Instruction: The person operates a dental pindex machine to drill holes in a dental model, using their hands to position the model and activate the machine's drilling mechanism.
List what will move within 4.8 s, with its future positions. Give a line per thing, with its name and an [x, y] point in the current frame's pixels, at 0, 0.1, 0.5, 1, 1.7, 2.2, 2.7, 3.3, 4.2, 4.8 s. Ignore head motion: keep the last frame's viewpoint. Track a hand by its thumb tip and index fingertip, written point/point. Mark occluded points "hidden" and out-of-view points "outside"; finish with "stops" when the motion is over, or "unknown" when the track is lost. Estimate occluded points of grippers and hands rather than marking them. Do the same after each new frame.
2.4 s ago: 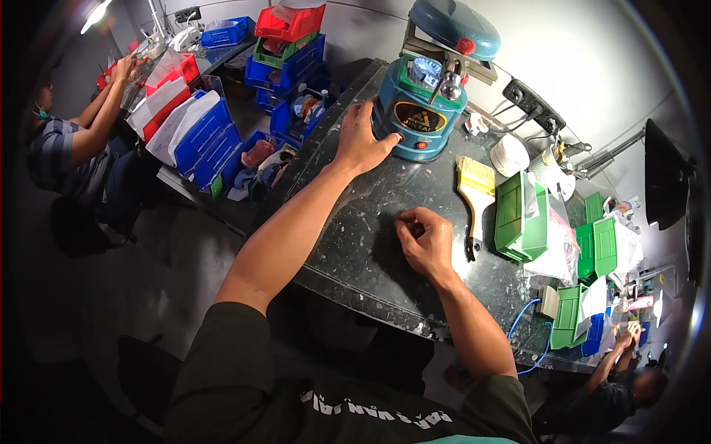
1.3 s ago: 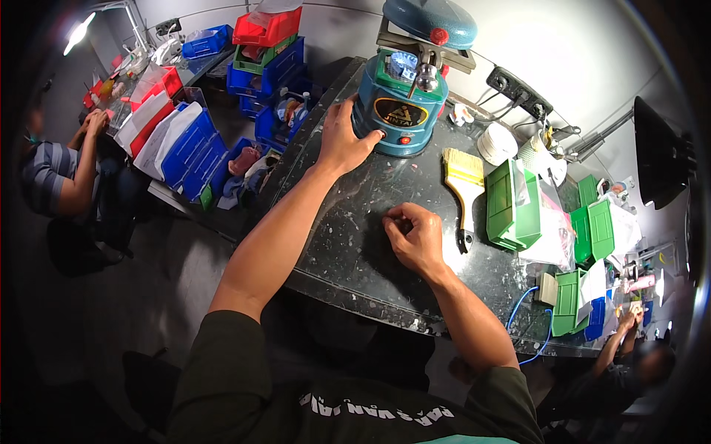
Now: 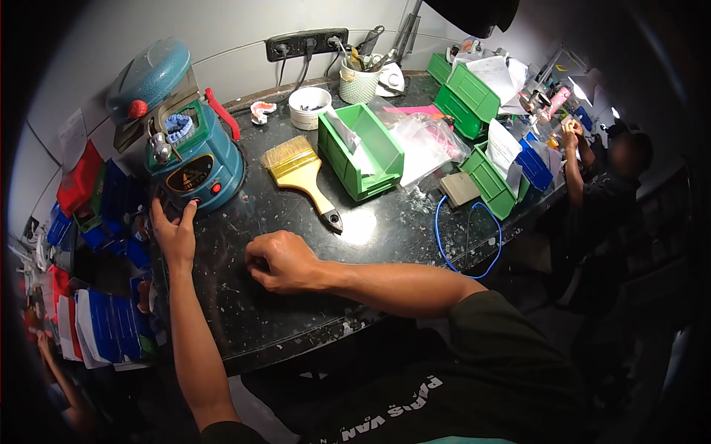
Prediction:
left hand: [190, 201]/[167, 187] [189, 201]/[167, 188] [199, 199]/[169, 184] [199, 199]/[167, 183] [204, 196]/[167, 181] [206, 195]/[166, 180] [205, 194]/[167, 180] [204, 195]/[166, 181] [191, 202]/[163, 188] [192, 200]/[165, 187]

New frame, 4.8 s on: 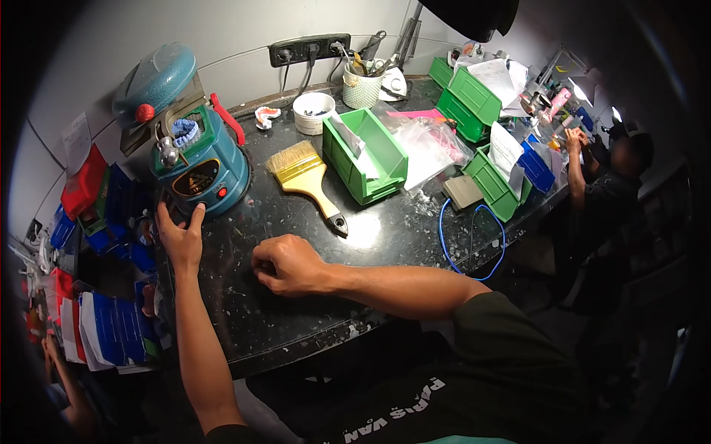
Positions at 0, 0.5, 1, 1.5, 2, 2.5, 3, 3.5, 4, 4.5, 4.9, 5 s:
wide yellow paintbrush: [306, 180] [306, 180] [306, 180] [306, 180] [306, 180] [306, 180] [306, 180] [306, 180] [307, 177] [293, 169] [372, 104] [370, 77]
right hand: [264, 274]/[263, 268] [264, 274]/[265, 269] [265, 274]/[264, 268] [264, 274]/[264, 268] [265, 274]/[265, 268] [268, 270]/[265, 263] [268, 266]/[267, 261] [265, 260]/[265, 255] [317, 212]/[314, 195] [316, 198]/[307, 179] [399, 150]/[397, 133] [401, 103]/[395, 89]

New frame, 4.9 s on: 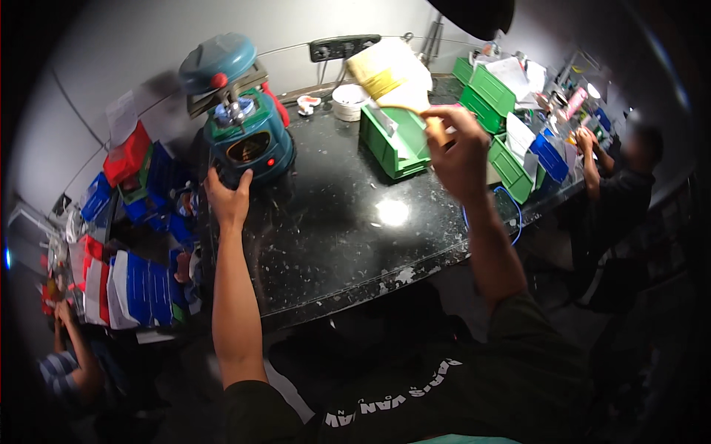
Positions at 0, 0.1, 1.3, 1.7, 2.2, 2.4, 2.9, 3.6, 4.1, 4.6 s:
wide yellow paintbrush: [403, 91] [400, 70] [353, 85] stops
left hand: [248, 171]/[218, 160] [251, 171]/[221, 158] [257, 169]/[218, 155] [268, 157]/[217, 149] [273, 152]/[218, 146] [274, 151]/[218, 145] [277, 155]/[217, 147] [267, 170]/[215, 150] [261, 171]/[198, 164] [245, 177]/[220, 163]
right hand: [426, 128]/[424, 113] [427, 92]/[421, 80] [375, 79]/[371, 75] [311, 126]/[310, 119] [310, 128]/[309, 127] [310, 128]/[310, 127] [307, 130]/[309, 129] [297, 144]/[301, 140] [296, 146]/[292, 137] [287, 148]/[286, 145]

